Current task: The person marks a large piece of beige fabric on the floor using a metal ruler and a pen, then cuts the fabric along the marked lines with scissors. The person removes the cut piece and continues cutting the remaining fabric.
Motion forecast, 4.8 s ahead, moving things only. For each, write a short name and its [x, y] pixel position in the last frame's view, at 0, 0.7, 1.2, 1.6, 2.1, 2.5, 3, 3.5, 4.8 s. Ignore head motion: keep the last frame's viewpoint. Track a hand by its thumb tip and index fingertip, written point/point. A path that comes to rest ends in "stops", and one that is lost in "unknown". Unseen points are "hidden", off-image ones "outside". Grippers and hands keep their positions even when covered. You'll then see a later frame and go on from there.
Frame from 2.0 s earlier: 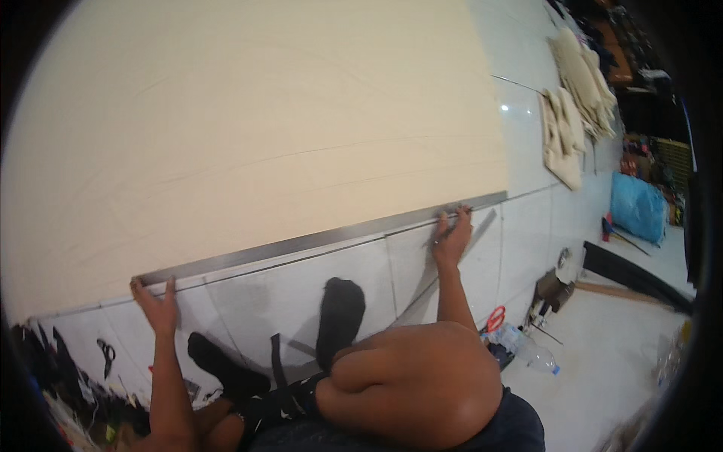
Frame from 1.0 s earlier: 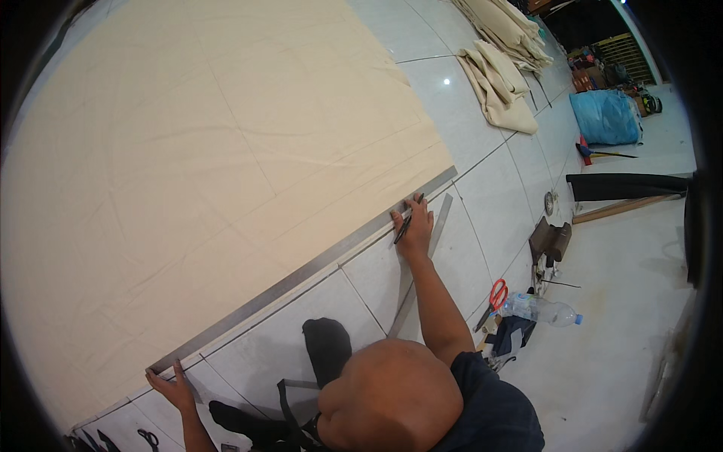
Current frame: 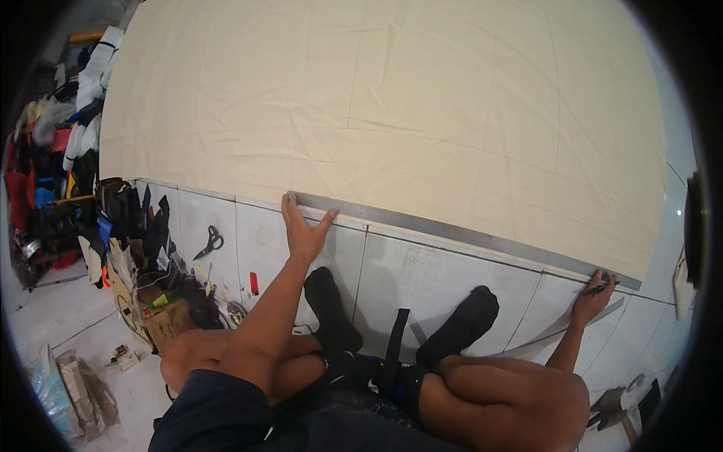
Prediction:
long metal ruler: [469, 236] [458, 234] [462, 233] [449, 230] [442, 228] [495, 244] [499, 250] [499, 251] [492, 237]
black pen: [599, 288] [600, 285] [378, 196] [352, 205] [469, 227] [601, 267] [647, 292] [652, 295] hidden
left hand: [334, 212]/[292, 196] [340, 215]/[290, 196] [346, 212]/[299, 197] [343, 214]/[303, 200] [341, 214]/[294, 194] [329, 211]/[290, 192] [322, 211]/[286, 192] [320, 211]/[284, 192] [326, 214]/[288, 193]
right hand: [597, 268]/[613, 270] [602, 270]/[613, 273] [365, 204]/[363, 195] [340, 207]/[338, 199] [449, 225]/[451, 219] [587, 257]/[582, 259] [642, 279]/[637, 281] [648, 282]/[644, 285] [431, 237]/[432, 225]

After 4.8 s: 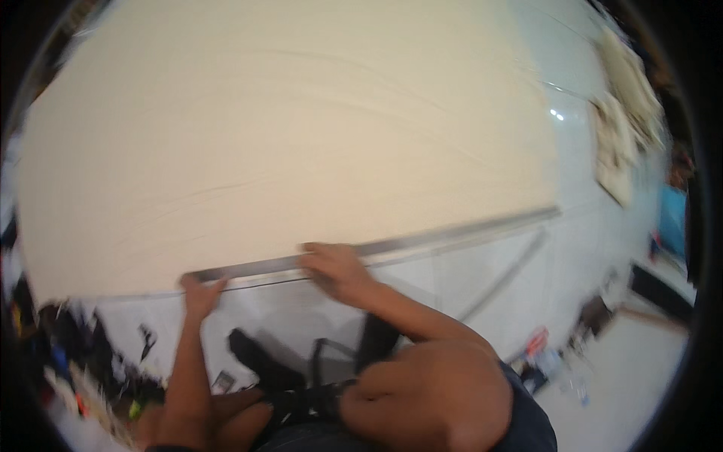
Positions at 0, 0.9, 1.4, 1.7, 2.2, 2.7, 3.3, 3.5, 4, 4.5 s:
long metal ruler: [373, 247] [365, 262] [435, 174] [526, 194] [535, 302] [553, 289] hidden hidden hidden hidden
black pen: hidden [398, 244] [463, 181] [538, 211] [536, 316] [490, 270] [313, 131] [189, 254] [109, 435] hidden
left hand: [226, 281]/[190, 272] [207, 273]/[194, 278] [109, 280]/[107, 265] [156, 370]/[148, 324] [159, 317]/[162, 286] [156, 332]/[155, 292] [191, 336]/[170, 273] [146, 305]/[127, 266] outside/[150, 449] unknown
right hand: [310, 272]/[306, 262] [403, 261]/[413, 246] [456, 191]/[460, 185] [534, 209]/[528, 209] [534, 311]/[529, 313] [528, 319]/[527, 323] [322, 135]/[320, 124] [190, 256]/[187, 247] [113, 446]/[112, 433] unknown

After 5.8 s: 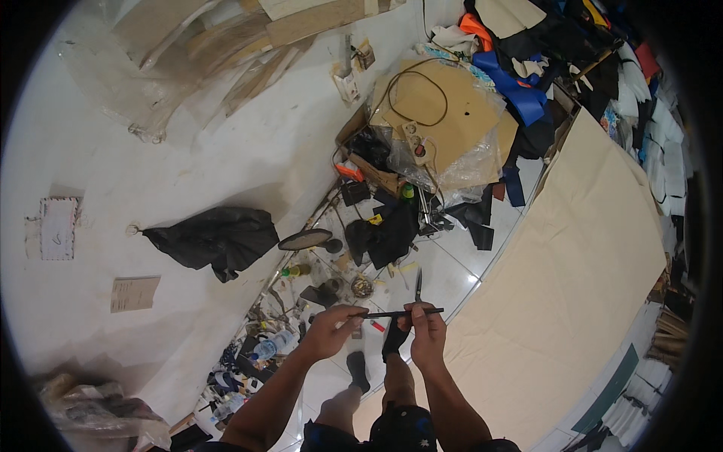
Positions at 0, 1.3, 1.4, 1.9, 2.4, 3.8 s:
black pen: [401, 313] [317, 45] [327, 45] hidden hidden hidden
large black scissors: [418, 288] [418, 288] [418, 288] [418, 288] [419, 296] outside
left hand: [358, 320]/[364, 311] [324, 48]/[316, 44] [336, 48]/[324, 42] [350, 202]/[348, 193] [325, 425]/[324, 420] outside
right hand: [416, 309]/[406, 308] [438, 375]/[445, 371] [432, 387]/[437, 387] [414, 348]/[415, 353] [417, 314]/[425, 310] outside

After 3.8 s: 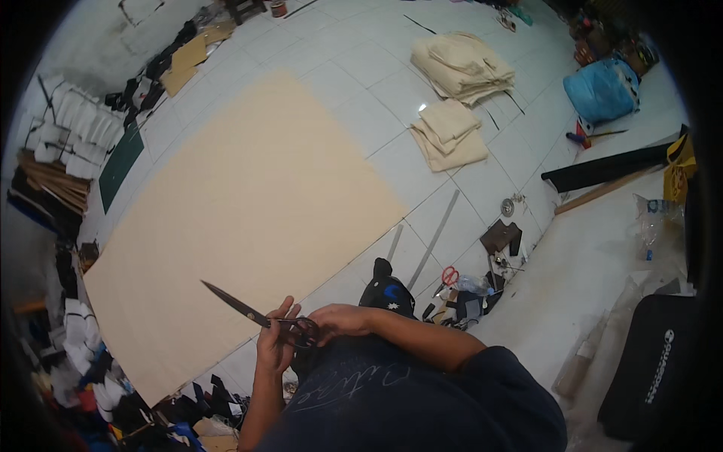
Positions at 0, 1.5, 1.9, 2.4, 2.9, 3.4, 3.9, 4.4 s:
large black scissors: [267, 321] [482, 227] [504, 141] [453, 66] outside outside [213, 1] [184, 21]
left hand: [270, 321]/[281, 308] [329, 211]/[319, 215] [360, 161]/[350, 171] [331, 137]/[326, 152] [295, 61]/[296, 72] [308, 44]/[316, 51] [255, 32]/[260, 38] [256, 15]/[263, 16]
right hand: [310, 321]/[301, 329] [467, 252]/[470, 259] [499, 167]/[504, 177] [458, 88]/[470, 97] [415, 37]/[427, 41] outside [233, 9]/[235, 10] [197, 26]/[194, 33]

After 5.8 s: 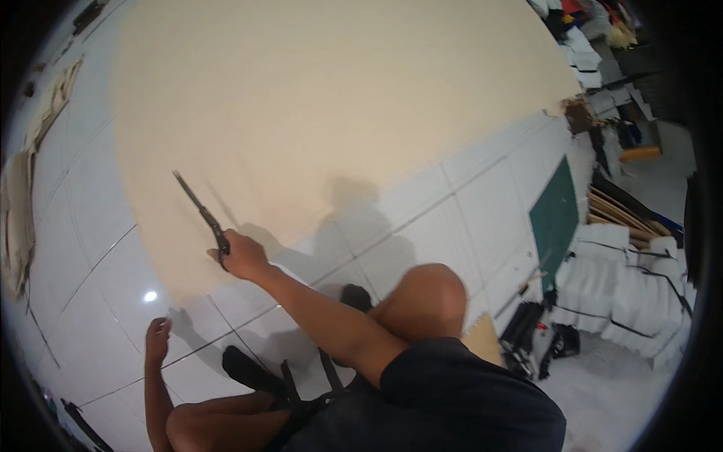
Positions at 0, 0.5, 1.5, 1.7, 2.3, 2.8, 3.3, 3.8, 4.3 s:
large black scissors: [207, 217] [245, 231] [256, 347] [255, 339] [235, 322] [223, 320] [220, 316] [230, 317] [216, 304]
large beige fabric sheet: [328, 102] [263, 77] [263, 135] [261, 116] [261, 114] [264, 143] [265, 141] [264, 130] [261, 129]
left hand: [167, 320]/[166, 317] [193, 283]/[187, 288] [206, 295]/[209, 298] stops
right hand: [212, 251]/[231, 247] [245, 261]/[258, 258] [259, 366]/[267, 368] [258, 360]/[265, 362] [234, 344]/[247, 347] [223, 343]/[238, 349] [220, 338]/[235, 345] [230, 339]/[243, 346] [216, 324]/[232, 333]

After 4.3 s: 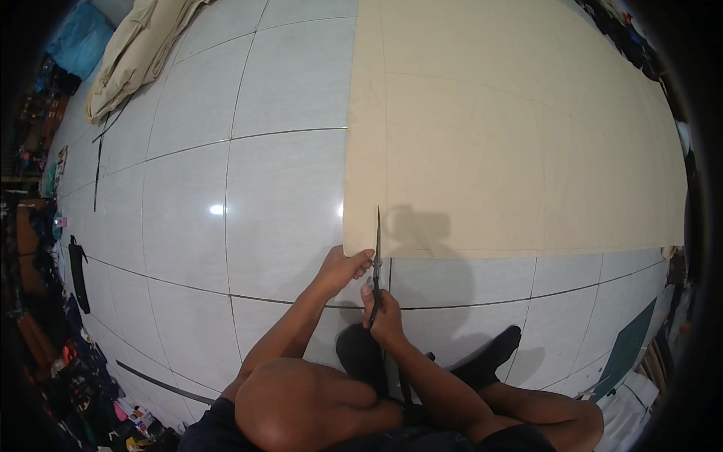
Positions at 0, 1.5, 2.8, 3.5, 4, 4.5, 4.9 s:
large black scissors: [376, 267] [380, 205] [375, 185] [380, 165] [380, 140] [377, 123] [380, 101]
large beige fabric sheet: [508, 130] [511, 111] [517, 98] [516, 78] [514, 80] stops
left hand: [371, 251]/[369, 260] [368, 253]/[368, 265] [380, 273]/[377, 242] [385, 276]/[386, 249] stops
right hand: [364, 289]/[370, 307] [368, 220]/[373, 245] [365, 195]/[369, 219] [368, 177]/[374, 199] [367, 150]/[374, 173] [363, 129]/[372, 152] [366, 103]/[371, 130]

